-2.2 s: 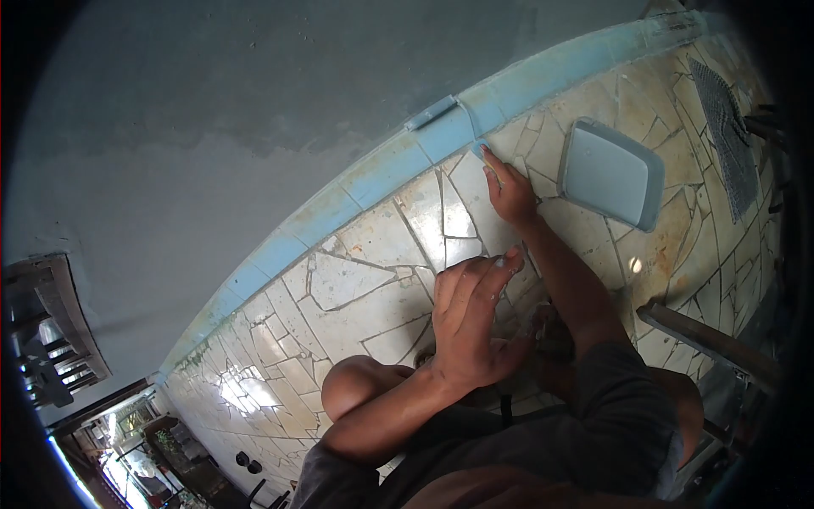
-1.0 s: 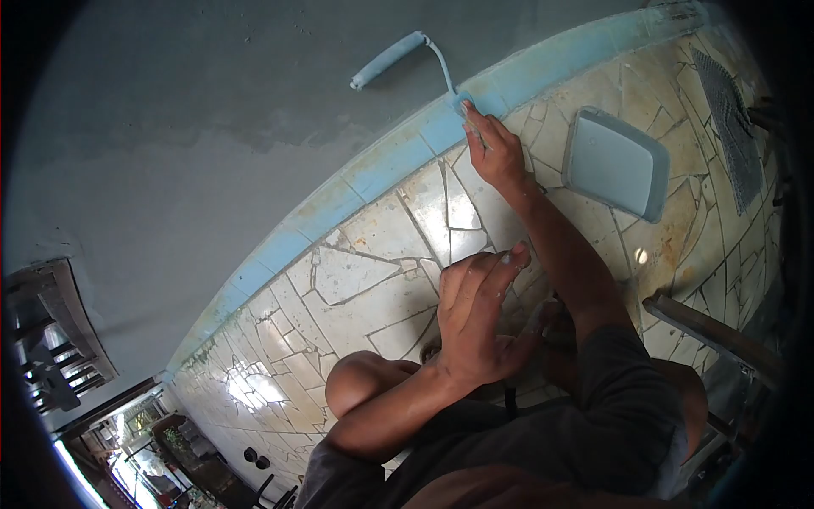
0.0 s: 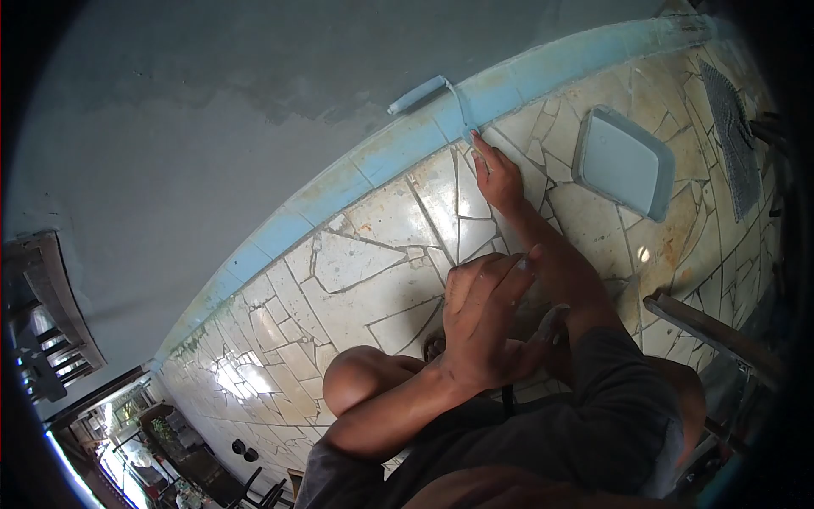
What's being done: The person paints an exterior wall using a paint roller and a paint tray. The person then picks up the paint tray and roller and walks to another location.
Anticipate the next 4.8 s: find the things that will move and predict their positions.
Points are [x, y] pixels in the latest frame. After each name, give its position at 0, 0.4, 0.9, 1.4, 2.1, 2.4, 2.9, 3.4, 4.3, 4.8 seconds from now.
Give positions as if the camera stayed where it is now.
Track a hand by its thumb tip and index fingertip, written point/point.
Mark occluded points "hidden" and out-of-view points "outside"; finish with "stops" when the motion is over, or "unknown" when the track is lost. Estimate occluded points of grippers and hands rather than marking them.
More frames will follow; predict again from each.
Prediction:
small paint roller with yellow handle: [462, 108] [462, 116] [461, 115] [444, 81] [425, 45] outside [441, 77] outside [420, 141] [418, 136]
left hand: [548, 304]/[531, 248] [539, 310]/[518, 253] [546, 313]/[526, 260] [548, 317]/[531, 265] [536, 322]/[518, 274] [529, 328]/[509, 285] [531, 337]/[516, 300] [528, 355]/[507, 328] [516, 371]/[500, 330] [495, 372]/[462, 329]
right hand: [475, 158]/[473, 133] [477, 165]/[474, 142] [477, 167]/[473, 144] [462, 143]/[461, 113] [445, 115]/[444, 81] [418, 56]/[417, 10] [459, 136]/[458, 109] outside [437, 190]/[434, 165] [433, 185]/[430, 162]

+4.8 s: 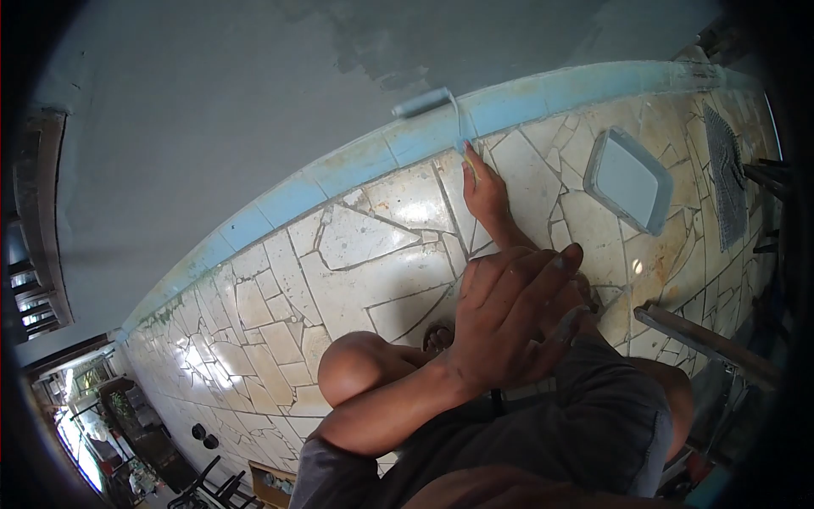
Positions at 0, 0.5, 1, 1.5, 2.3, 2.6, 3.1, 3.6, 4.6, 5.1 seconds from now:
small paint roller with yellow handle: [459, 121] [458, 126] [454, 117] [449, 90] [454, 114] [449, 95] [481, 123] [479, 94] [476, 118] [445, 130]
left hand: [565, 313]/[567, 245] [564, 320]/[566, 247] [564, 320]/[569, 252] [565, 323]/[566, 253] [564, 326]/[566, 263] [567, 312]/[570, 254] [570, 310]/[576, 252] [576, 308]/[581, 249] [570, 319]/[575, 266] [563, 335]/[565, 281]
right hand: [465, 169]/[466, 146] [465, 172]/[465, 150] [463, 168]/[464, 146] [456, 150]/[458, 126] [459, 162]/[462, 135] [454, 148]/[459, 122] [485, 168]/[488, 145] [485, 146]/[490, 121] [481, 166]/[484, 140] [451, 179]/[453, 153]

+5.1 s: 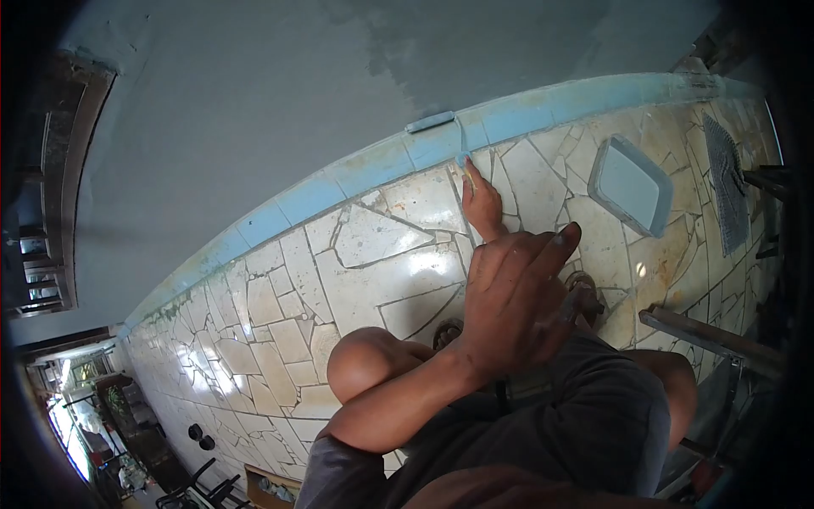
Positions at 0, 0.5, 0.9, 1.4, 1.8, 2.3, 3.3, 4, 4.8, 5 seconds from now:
small paint roller with yellow handle: [460, 135] [459, 128] [457, 131] [455, 121] [447, 63] [445, 72] outside [670, 59] [673, 143] [698, 176]
left hand: [573, 289]/[570, 222] [551, 289]/[538, 225] [547, 295]/[530, 232] [553, 301]/[540, 237] [558, 307]/[547, 246] [562, 315]/[552, 245] [581, 315]/[579, 270] [557, 241]/[474, 159] [563, 204]/[541, 174] [586, 195]/[566, 178]
right hand: [465, 181]/[467, 156] [463, 172]/[465, 151] [463, 175]/[465, 155] [460, 167]/[462, 143] [452, 124]/[457, 97] [452, 130]/[455, 101] outside [666, 91]/[674, 70] [650, 168]/[649, 176] [672, 188]/[675, 201]

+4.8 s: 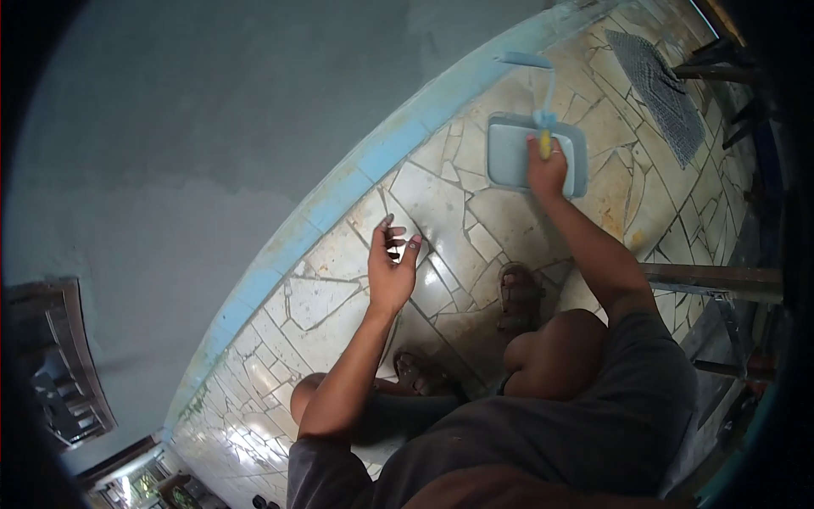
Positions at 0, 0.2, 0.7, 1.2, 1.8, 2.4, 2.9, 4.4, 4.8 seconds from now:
small paint roller with yellow handle: [549, 95] [603, 110] [619, 138] [622, 131] hidden hidden hidden outside [149, 502]
grey plastic paint tray: [532, 155] [534, 156] [527, 163] [520, 176] [576, 281] hidden hidden outside outside
left hand: [418, 236]/[393, 214] [458, 204]/[440, 193] [481, 156]/[481, 159] [467, 183]/[461, 170] outside/[158, 433] unknown
right hand: [530, 137]/[537, 144] [575, 139]/[587, 149] [583, 163]/[592, 168] [586, 168]/[597, 170] unknown

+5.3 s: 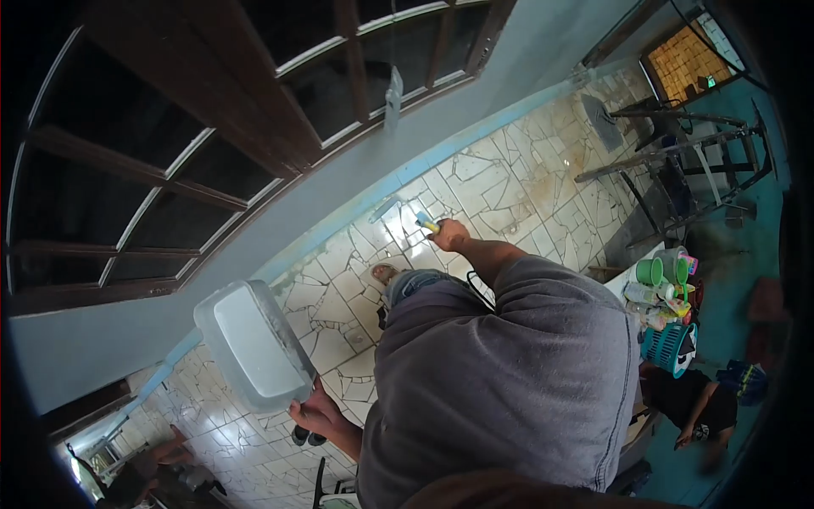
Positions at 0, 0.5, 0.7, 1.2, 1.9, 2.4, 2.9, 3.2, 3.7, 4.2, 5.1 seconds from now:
small paint roller with yellow handle: [412, 211] [315, 266] [288, 296] [210, 346] [153, 410] [189, 433] [141, 423] [123, 431] [136, 435] [121, 416] [113, 428]
grey plastic paint tray: [254, 346] [210, 397] [195, 409] [165, 420] [156, 468] [147, 471] [133, 471] [129, 473] [118, 469] [105, 459] [100, 459]
left hand: [294, 401]/[280, 376] [251, 426]/[246, 428] [223, 443]/[217, 431] [185, 457]/[181, 444] [172, 492]/[169, 480] [163, 493]/[158, 482] [147, 490]/[144, 483] [141, 489]/[139, 483] [127, 482]/[125, 476] [113, 471]/[112, 466] [108, 470]/[107, 465]
right hand: [427, 237]/[436, 230] [328, 289]/[342, 279] [301, 320]/[315, 311] [222, 365]/[235, 356] [164, 424]/[169, 416] [195, 445]/[202, 440] [147, 433]/[151, 427] [130, 439]/[132, 435] [142, 444]/[145, 441] [127, 425]/[129, 423] [116, 431]/[121, 434]

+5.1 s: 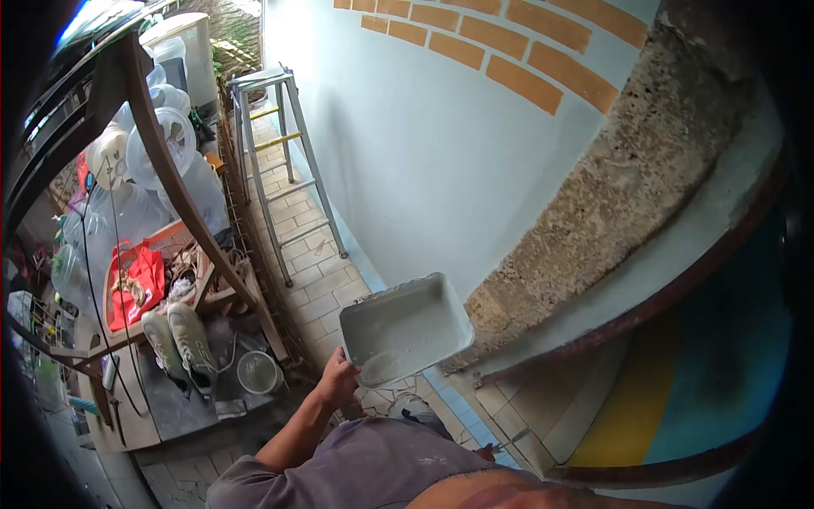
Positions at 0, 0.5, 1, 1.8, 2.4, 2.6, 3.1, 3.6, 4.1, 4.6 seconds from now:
small paint roller with yellow handle: [506, 443] [512, 409] hidden hidden [521, 432] [513, 436] [513, 429] [776, 253] [711, 307] [610, 402]
grey plastic paint tray: [406, 330] [364, 267] [355, 250] [365, 248] [366, 270] [369, 271] [372, 273] [382, 281] [432, 337] [523, 395]
left hand: [356, 369]/[361, 341] [324, 300]/[332, 283] [317, 273]/[328, 263] [325, 263]/[335, 258] [327, 283]/[341, 278] [328, 284]/[344, 281] [332, 286]/[346, 288] [333, 287]/[353, 287] [380, 359]/[394, 346] [469, 413]/[481, 392]
right hand: [491, 439]/[479, 452] [500, 405]/[485, 408] [488, 398]/[499, 398] [545, 340]/[550, 351] [501, 452]/[492, 460] [490, 432]/[477, 434] [495, 421]/[484, 428] [747, 267]/[741, 254] [682, 331]/[668, 325] [584, 421]/[575, 419]

